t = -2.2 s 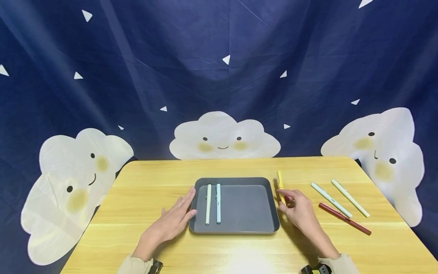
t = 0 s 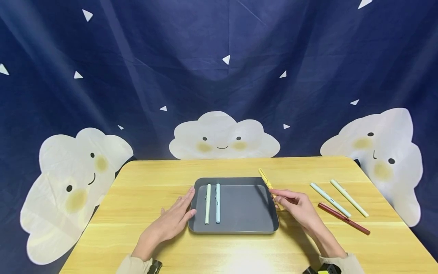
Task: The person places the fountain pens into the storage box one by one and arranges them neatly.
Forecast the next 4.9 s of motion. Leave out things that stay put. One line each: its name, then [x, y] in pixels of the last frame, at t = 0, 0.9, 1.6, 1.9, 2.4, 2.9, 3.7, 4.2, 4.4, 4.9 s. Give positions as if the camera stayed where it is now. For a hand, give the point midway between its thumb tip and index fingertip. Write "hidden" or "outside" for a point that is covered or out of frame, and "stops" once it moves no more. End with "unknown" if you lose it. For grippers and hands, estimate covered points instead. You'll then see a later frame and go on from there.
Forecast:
yellow fountain pen: [270, 188] [265, 191] [260, 191] [258, 191] [253, 191] [247, 193] [239, 197] [235, 199] stops
right hand: [272, 195] [262, 199] [258, 199] [255, 199] [251, 201] [244, 203] [236, 206] [232, 207] stops

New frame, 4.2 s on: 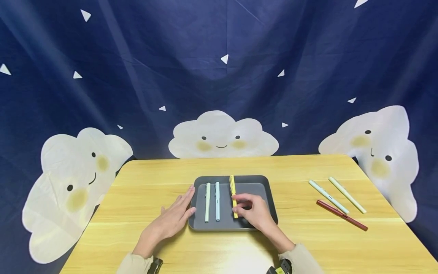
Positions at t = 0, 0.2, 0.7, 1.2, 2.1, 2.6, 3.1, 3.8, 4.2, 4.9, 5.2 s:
right hand: [231, 205] [229, 206] [229, 207] [227, 208] [223, 208] [235, 202] [247, 202] [274, 206] [291, 208] [320, 210] [328, 213]

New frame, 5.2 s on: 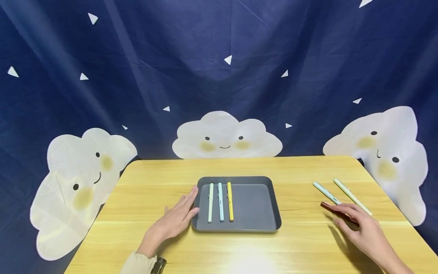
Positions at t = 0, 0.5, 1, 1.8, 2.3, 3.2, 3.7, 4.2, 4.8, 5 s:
dark red fountain pen: [346, 218] [346, 218] [346, 218] [341, 218] [341, 217] [333, 212] [329, 210] [327, 210] [317, 205] [312, 202]
right hand: [332, 215] [345, 224] [345, 228] [339, 226] [342, 222] [330, 218] [328, 216] [321, 215] [313, 210] [308, 208]

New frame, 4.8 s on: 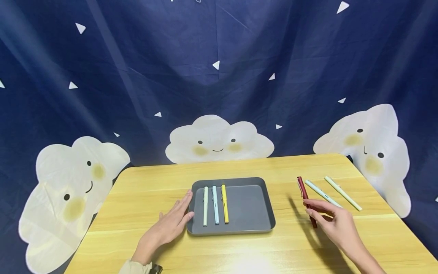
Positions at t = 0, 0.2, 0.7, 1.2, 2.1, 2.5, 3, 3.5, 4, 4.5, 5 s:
dark red fountain pen: [307, 202] [302, 200] [295, 197] [285, 197] [268, 197] [260, 196] [251, 196] [243, 198] [237, 200] [236, 202] [235, 203]
right hand: [305, 207] [300, 206] [293, 203] [283, 203] [266, 205] [258, 205] [248, 204] [240, 205] [235, 207] [234, 210] [232, 211]

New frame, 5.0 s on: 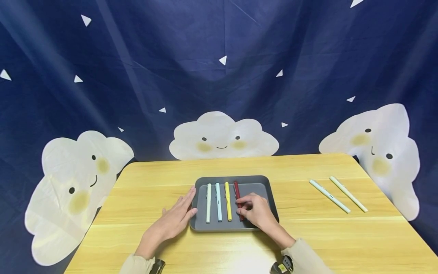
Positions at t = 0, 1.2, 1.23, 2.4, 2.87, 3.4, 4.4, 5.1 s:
right hand: [235, 209] [236, 203] [236, 203] [262, 202] [276, 200] [288, 195] [318, 190] [329, 195]

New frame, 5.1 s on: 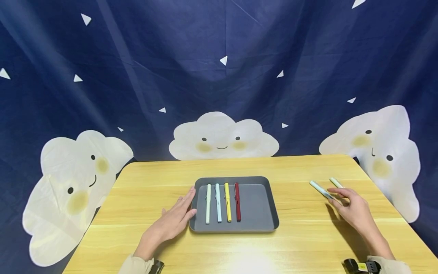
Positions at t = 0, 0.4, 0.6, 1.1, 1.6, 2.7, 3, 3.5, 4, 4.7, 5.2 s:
light blue fountain pen: [330, 197] [330, 197] [330, 197] [330, 198] [330, 192] [324, 185] [319, 185] [312, 184] [306, 184] [294, 186] [284, 190]
right hand: [330, 197] [330, 201] [330, 203] [331, 203] [332, 198] [322, 191] [317, 191] [311, 192] [305, 193] [294, 195] [284, 200]

